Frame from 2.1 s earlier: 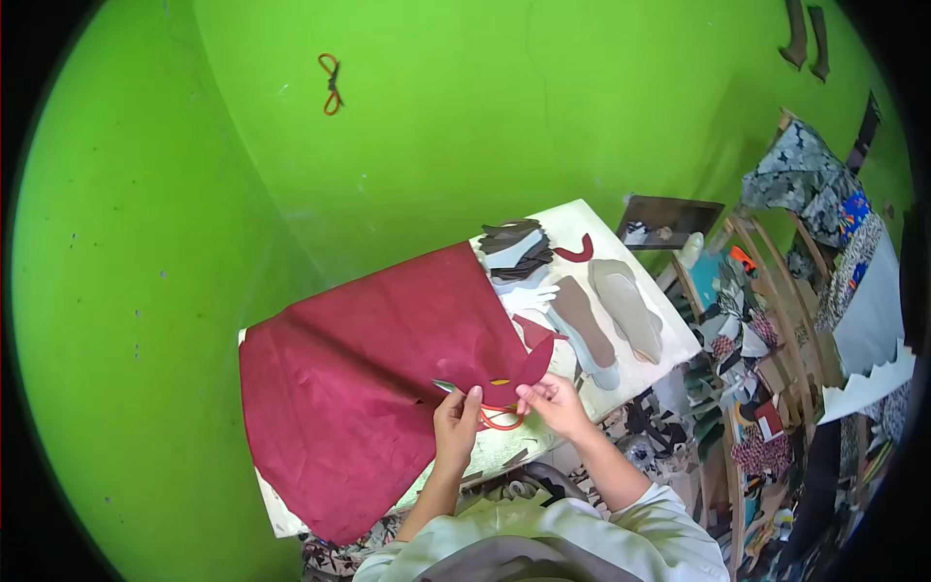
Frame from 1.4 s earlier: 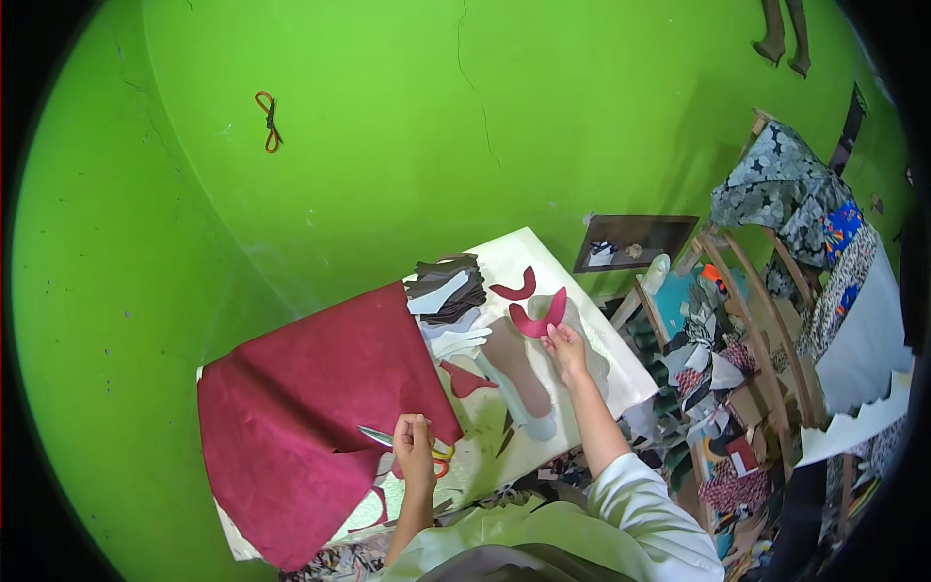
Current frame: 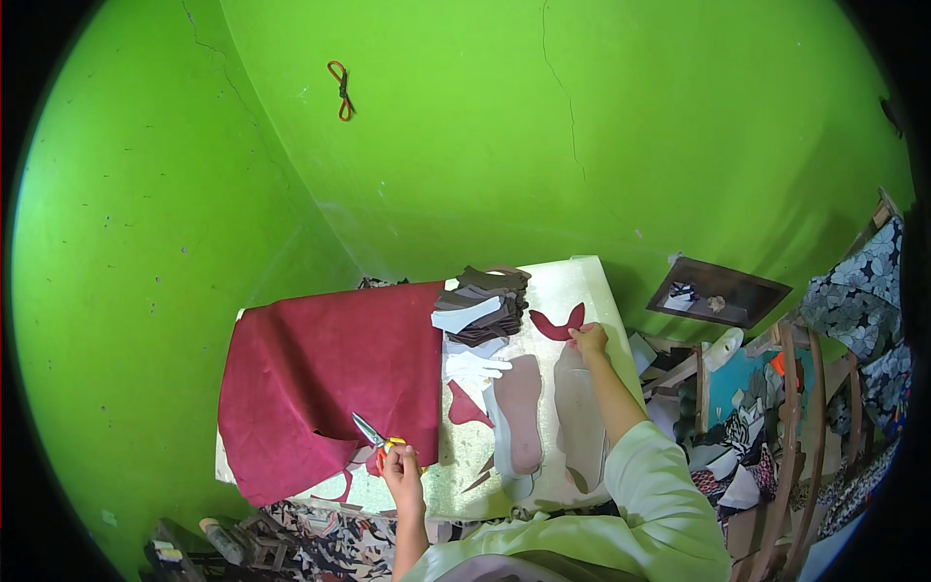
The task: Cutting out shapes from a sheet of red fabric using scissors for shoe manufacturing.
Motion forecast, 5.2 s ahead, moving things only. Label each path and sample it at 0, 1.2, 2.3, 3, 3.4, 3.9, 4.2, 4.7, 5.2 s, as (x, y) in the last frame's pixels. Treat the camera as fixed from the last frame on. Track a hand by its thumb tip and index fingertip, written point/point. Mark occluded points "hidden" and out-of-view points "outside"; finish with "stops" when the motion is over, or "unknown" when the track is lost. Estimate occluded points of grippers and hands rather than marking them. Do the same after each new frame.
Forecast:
orange and yellow scissors: (380, 442) (380, 442) (380, 442) (380, 442) (380, 442) (403, 434) (408, 432) (402, 436) (405, 439)
left hand: (407, 448)/(413, 457) (302, 437)/(302, 442) (290, 438)/(294, 452) (292, 451)/(319, 442) (283, 440)/(298, 430) stops
right hand: (571, 331)/(580, 329) (370, 460)/(376, 449) (322, 414)/(324, 417) (303, 413)/(302, 415) (317, 433)/(320, 433) (406, 452)/(419, 438) (412, 452)/(424, 440) (416, 454)/(426, 445) (420, 461)/(436, 448)

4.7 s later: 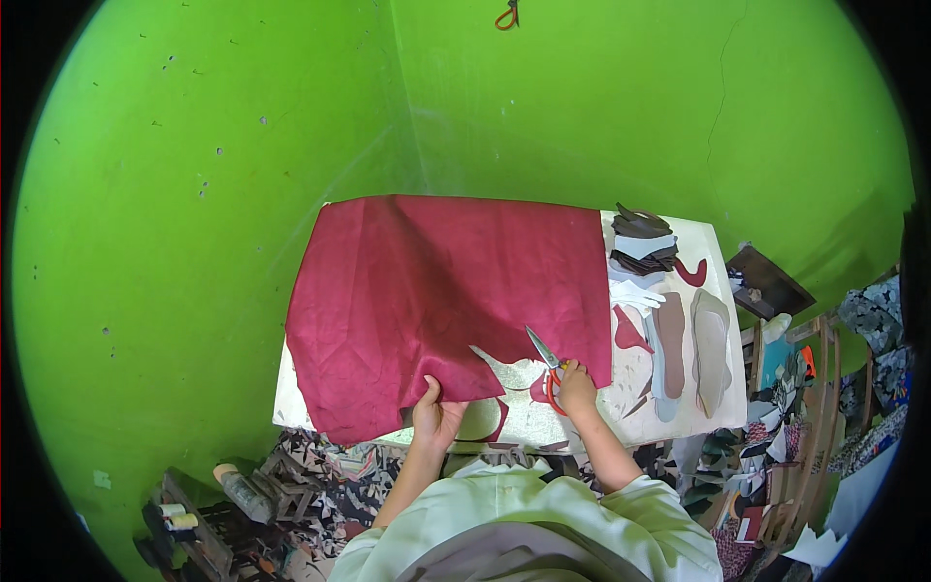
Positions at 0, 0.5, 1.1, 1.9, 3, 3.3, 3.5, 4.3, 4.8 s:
large red fabric sheet: (445, 300) (444, 301) (441, 298) (426, 297) stops
orange and yellow scissors: (553, 362) (552, 366) (559, 357) (523, 362) (505, 358) (503, 353) (502, 349) (504, 350) (486, 350)
left hand: (428, 374)/(446, 363) (429, 374)/(446, 362) (418, 372)/(433, 360) (413, 377)/(427, 366) (433, 389)/(433, 378) (436, 388)/(435, 377) (440, 388)/(440, 377) (442, 393)/(440, 383) (443, 397)/(436, 384)
right hand: (560, 382)/(571, 373) (563, 391)/(577, 377) (589, 364)/(553, 385) (566, 378)/(542, 392) (540, 353)/(529, 392) (534, 358)/(526, 386) (537, 366)/(526, 376) (540, 364)/(538, 374) (512, 358)/(525, 369)

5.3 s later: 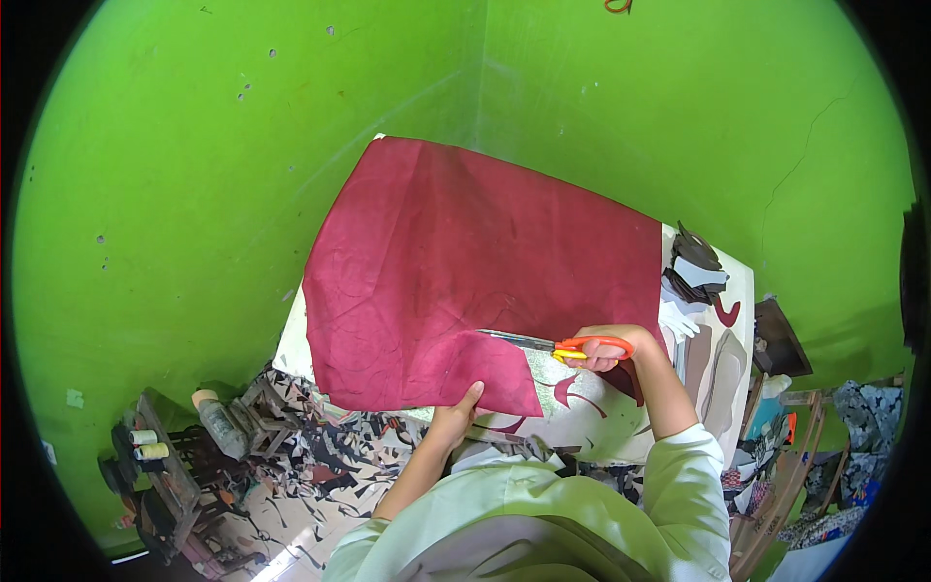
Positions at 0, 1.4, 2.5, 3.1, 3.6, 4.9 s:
large red fabric sheet: (471, 271) (467, 273) (476, 276) (497, 287) (507, 279) (512, 272)
orange and yellow scissors: (551, 345) (535, 329) (596, 315) (642, 321) (670, 349) (581, 382)
left hand: (478, 384)/(472, 368) (474, 388)/(468, 371) (502, 377)/(499, 358) (489, 372)/(515, 357) (522, 348)/(544, 345) (541, 325)/(561, 320)
right hand: (581, 360)/(582, 362) (554, 333)/(580, 322) (612, 347)/(608, 349) (615, 369)/(624, 351) (655, 376)/(649, 384) (573, 418)/(576, 414)

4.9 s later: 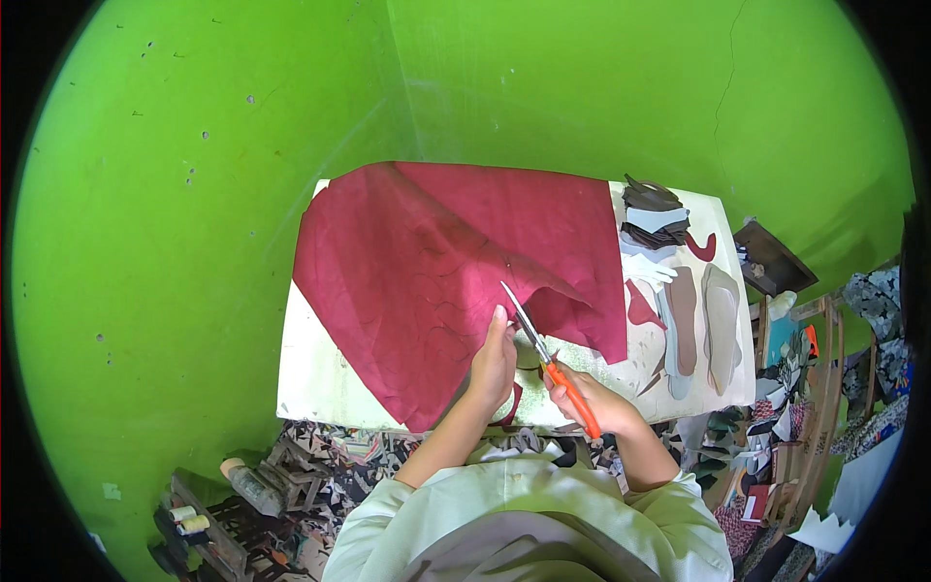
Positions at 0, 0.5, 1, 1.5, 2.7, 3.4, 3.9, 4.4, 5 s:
left hand: (488, 311)/(511, 302) (467, 315)/(493, 310) (469, 312)/(504, 308) (474, 316)/(506, 313) (486, 317)/(512, 320) (479, 316)/(506, 317) (476, 314)/(515, 330) (482, 316)/(515, 333) (490, 315)/(521, 333)
right hand: (544, 393)/(553, 389) (557, 376)/(534, 396) (559, 381)/(528, 399) (555, 370)/(524, 391) (543, 367)/(523, 385) (552, 382)/(523, 407) (553, 359)/(524, 393) (556, 361)/(521, 394) (556, 356)/(524, 384)

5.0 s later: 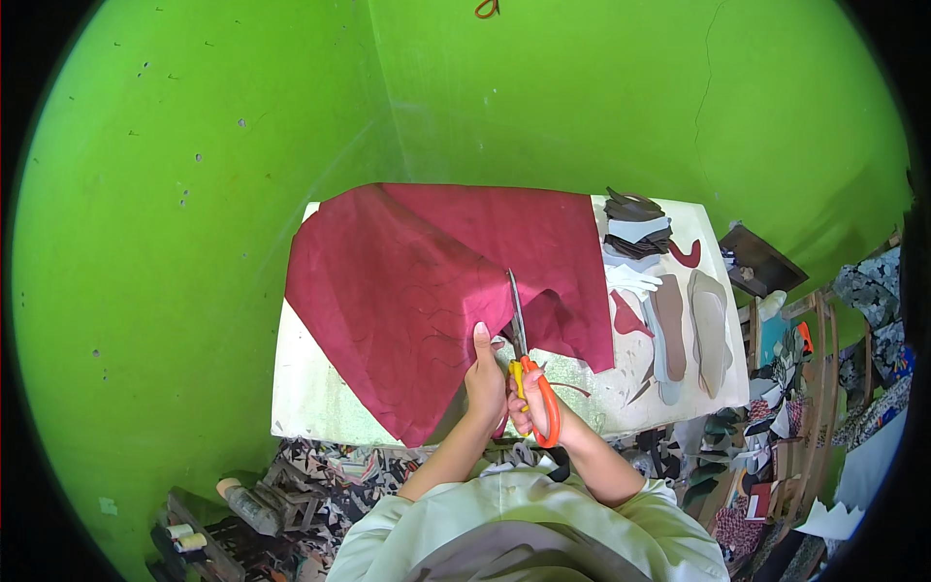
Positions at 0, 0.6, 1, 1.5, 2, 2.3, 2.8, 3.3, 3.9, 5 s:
left hand: (475, 328)/(507, 346) (477, 331)/(505, 354) (477, 336)/(512, 353) (484, 337)/(513, 356) (486, 337)/(517, 353) (481, 342)/(513, 353) (485, 345)/(516, 361) (483, 348)/(515, 355) (479, 347)/(510, 359) (469, 345)/(500, 352)
right hand: (540, 366)/(511, 395) (535, 369)/(512, 395) (551, 359)/(517, 399) (560, 348)/(521, 393) (547, 353)/(521, 387) (544, 350)/(519, 384) (548, 355)/(516, 389) (539, 357)/(519, 390) (548, 352)/(520, 391) (549, 356)/(518, 392)

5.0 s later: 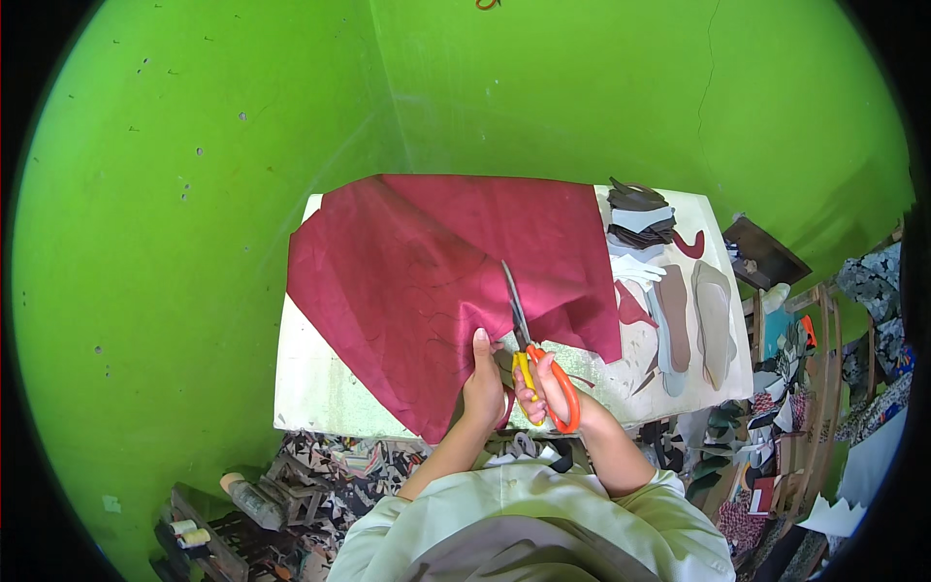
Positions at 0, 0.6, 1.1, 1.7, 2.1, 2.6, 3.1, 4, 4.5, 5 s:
large red fabric sheet: (442, 281) (439, 277) (444, 282) (440, 282) (438, 277) (423, 275) (415, 270) stops
orange and yellow scissors: (525, 340) (607, 343) (515, 305) (499, 350) (540, 320) (514, 323) (511, 319) (495, 327) (522, 326) (511, 333)
left hand: (473, 335)/(504, 342) (413, 338)/(426, 318) (398, 360)/(414, 334) (448, 349)/(456, 345) (447, 371)/(430, 355) (415, 384)/(397, 366) (413, 388)/(391, 365) (401, 364)/(395, 357) (398, 361)/(389, 354) (440, 363)/(424, 352)
right hand: (553, 346)/(522, 383) (644, 357)/(600, 387) (507, 334)/(516, 341) (497, 377)/(502, 352) (528, 352)/(529, 333) (532, 332)/(531, 341) (530, 328)/(532, 329) (519, 341)/(512, 340) (543, 339)/(532, 344) (529, 342)/(527, 347)

